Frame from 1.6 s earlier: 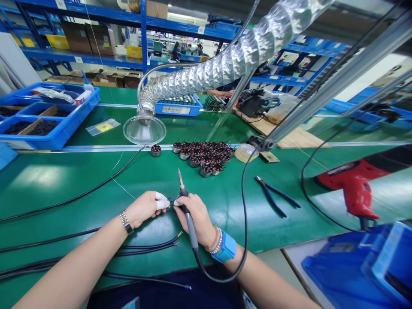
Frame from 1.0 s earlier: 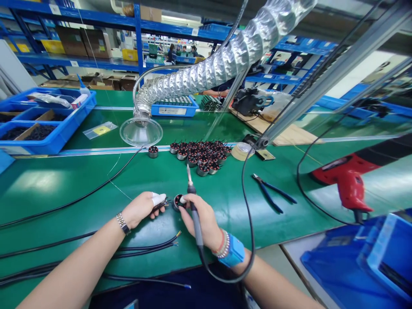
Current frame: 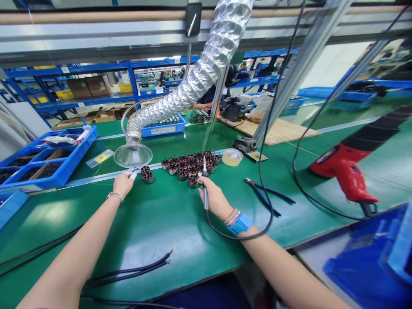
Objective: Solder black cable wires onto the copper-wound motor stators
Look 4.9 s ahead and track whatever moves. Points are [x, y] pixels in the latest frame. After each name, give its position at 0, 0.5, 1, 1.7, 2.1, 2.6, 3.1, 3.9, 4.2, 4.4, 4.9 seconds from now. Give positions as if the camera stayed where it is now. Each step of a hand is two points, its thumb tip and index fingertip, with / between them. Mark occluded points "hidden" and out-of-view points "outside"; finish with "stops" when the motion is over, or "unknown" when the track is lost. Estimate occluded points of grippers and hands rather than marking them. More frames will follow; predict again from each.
soldering iron: [205, 188] [194, 205] [189, 213] [191, 221] [192, 222] [192, 221] [191, 222] [193, 221] [195, 223] [194, 219] [187, 220]
copper-wound motor stator: [193, 180] [185, 204] [179, 214] [181, 220] [181, 221] [181, 221] [181, 220] [182, 222] [183, 223] [182, 224] [175, 227]
black cable: [109, 274] [109, 274] [109, 274] [109, 274] [109, 274] [109, 274] [109, 274] [109, 274] [93, 274] [83, 261] [60, 272]
left hand: [138, 175]/[137, 177] [149, 214]/[149, 203] [160, 220]/[158, 228] [177, 208]/[171, 214] [178, 206]/[169, 213] [180, 208]/[174, 212] [177, 218]/[170, 224] [177, 231]/[174, 237] [165, 246]/[164, 241] [158, 222]/[160, 218] [151, 219]/[158, 217]
right hand: [202, 190]/[197, 181] [191, 208]/[183, 199] [181, 224]/[179, 204] [184, 232]/[180, 213] [184, 232]/[180, 213] [183, 232]/[180, 212] [183, 232]/[180, 212] [183, 230]/[182, 211] [181, 231]/[182, 209] [181, 233]/[184, 210] [173, 226]/[173, 211]

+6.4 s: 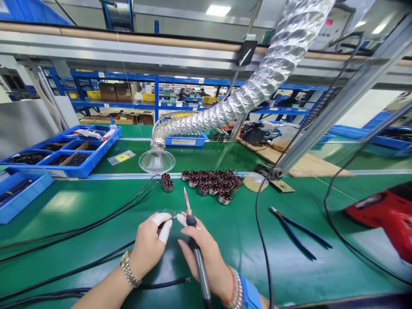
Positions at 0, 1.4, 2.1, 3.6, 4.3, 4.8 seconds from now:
soldering iron: [196, 247] [204, 233] [202, 238] [215, 244] [199, 228] [230, 232]
copper-wound motor stator: hidden [184, 238] [193, 241] [198, 241] [194, 245] [196, 245]
black cable: [90, 265] [91, 265] [95, 264] [105, 265] [107, 249] [114, 247]
left hand: [168, 222]/[173, 220] [179, 234]/[175, 239] [183, 246]/[177, 255] [176, 231]/[172, 236] [177, 229]/[177, 234] [176, 233]/[176, 239]
right hand: [185, 242]/[180, 234] [181, 237]/[190, 220] [185, 243]/[185, 232] [203, 253]/[202, 233] [185, 230]/[184, 219] [212, 230]/[206, 220]

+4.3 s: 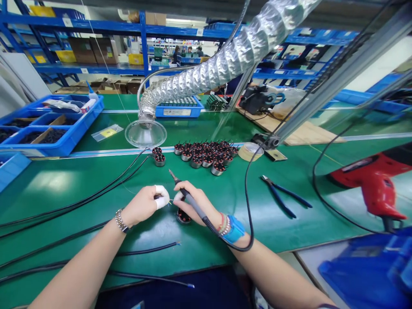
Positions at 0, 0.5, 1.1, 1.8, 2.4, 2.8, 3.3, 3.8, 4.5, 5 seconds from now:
soldering iron: [190, 199] [221, 202] [230, 209] [224, 206] [224, 206] [230, 205] [233, 204] [224, 204] [191, 212] [191, 213]
black cable: [80, 233] [88, 230] [89, 235] [89, 235] [91, 234] [91, 233] [92, 233] [92, 234] [90, 238] [90, 237]
left hand: [167, 201]/[167, 206] [166, 206]/[166, 210] [167, 207]/[168, 212] [167, 207]/[168, 212] [167, 207]/[168, 212] [168, 208]/[169, 213] [168, 208]/[169, 213] [168, 209]/[169, 213] [172, 209]/[172, 211] [173, 207]/[168, 214]
right hand: [176, 202]/[175, 191] [202, 200]/[196, 191] [209, 207]/[202, 208] [205, 205]/[199, 205] [205, 205]/[199, 206] [209, 204]/[204, 203] [211, 202]/[205, 200] [203, 198]/[199, 192] [179, 205]/[173, 200] [180, 208]/[174, 203]

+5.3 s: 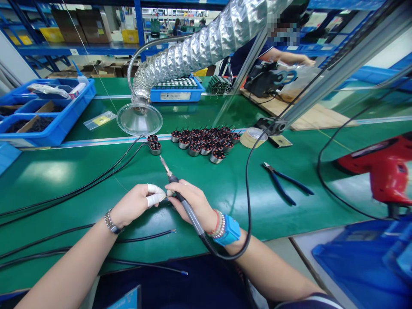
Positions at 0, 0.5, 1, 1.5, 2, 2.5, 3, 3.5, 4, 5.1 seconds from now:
soldering iron: [183, 201] [182, 203] [189, 193] [186, 194] [212, 201] [222, 210] [219, 208] [220, 208] [228, 207] [186, 210]
right hand: [173, 196]/[164, 192] [170, 197]/[164, 195] [173, 198]/[173, 184] [174, 196]/[170, 179] [194, 198]/[188, 188] [203, 206]/[195, 204] [201, 205]/[193, 203] [201, 204]/[193, 204] [208, 202]/[200, 198] [178, 205]/[168, 200]

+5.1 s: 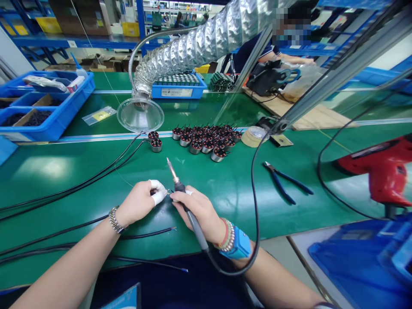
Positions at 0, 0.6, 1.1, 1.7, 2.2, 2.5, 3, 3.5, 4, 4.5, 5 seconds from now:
soldering iron: [187, 208] [189, 193] [183, 194] [183, 195] [184, 195] [186, 191] [185, 196] [186, 196] [190, 199] [231, 220] [227, 215]
black cable: [79, 226] [73, 232] [69, 234] [71, 234] [72, 233] [73, 233] [71, 235] [70, 235] [72, 234] [77, 232] [79, 231]
right hand: [179, 203]/[169, 198] [173, 194]/[173, 178] [173, 193]/[168, 180] [171, 195]/[168, 181] [172, 194]/[169, 180] [172, 192]/[173, 178] [174, 197]/[171, 183] [174, 197]/[171, 183] [180, 204]/[178, 187] [209, 211]/[199, 204] [206, 209]/[196, 205]

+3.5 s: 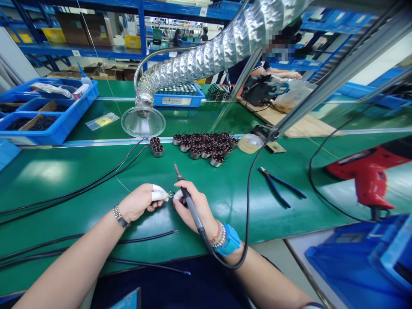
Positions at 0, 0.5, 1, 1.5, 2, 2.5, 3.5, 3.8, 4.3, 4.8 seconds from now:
soldering iron: [188, 199] [192, 202] [233, 220] [229, 216] [227, 217] [228, 216] [227, 215] [228, 217] [235, 217] [241, 216]
black cable: [77, 236] [80, 236] [84, 234] [86, 232] stops
right hand: [177, 200]/[174, 186] [182, 207]/[180, 190] [211, 213]/[202, 206] [209, 211]/[199, 207] [208, 212]/[199, 207] [208, 211]/[199, 208] [207, 211]/[199, 207] [207, 212]/[199, 207] [215, 211]/[205, 207] [220, 210]/[211, 205]

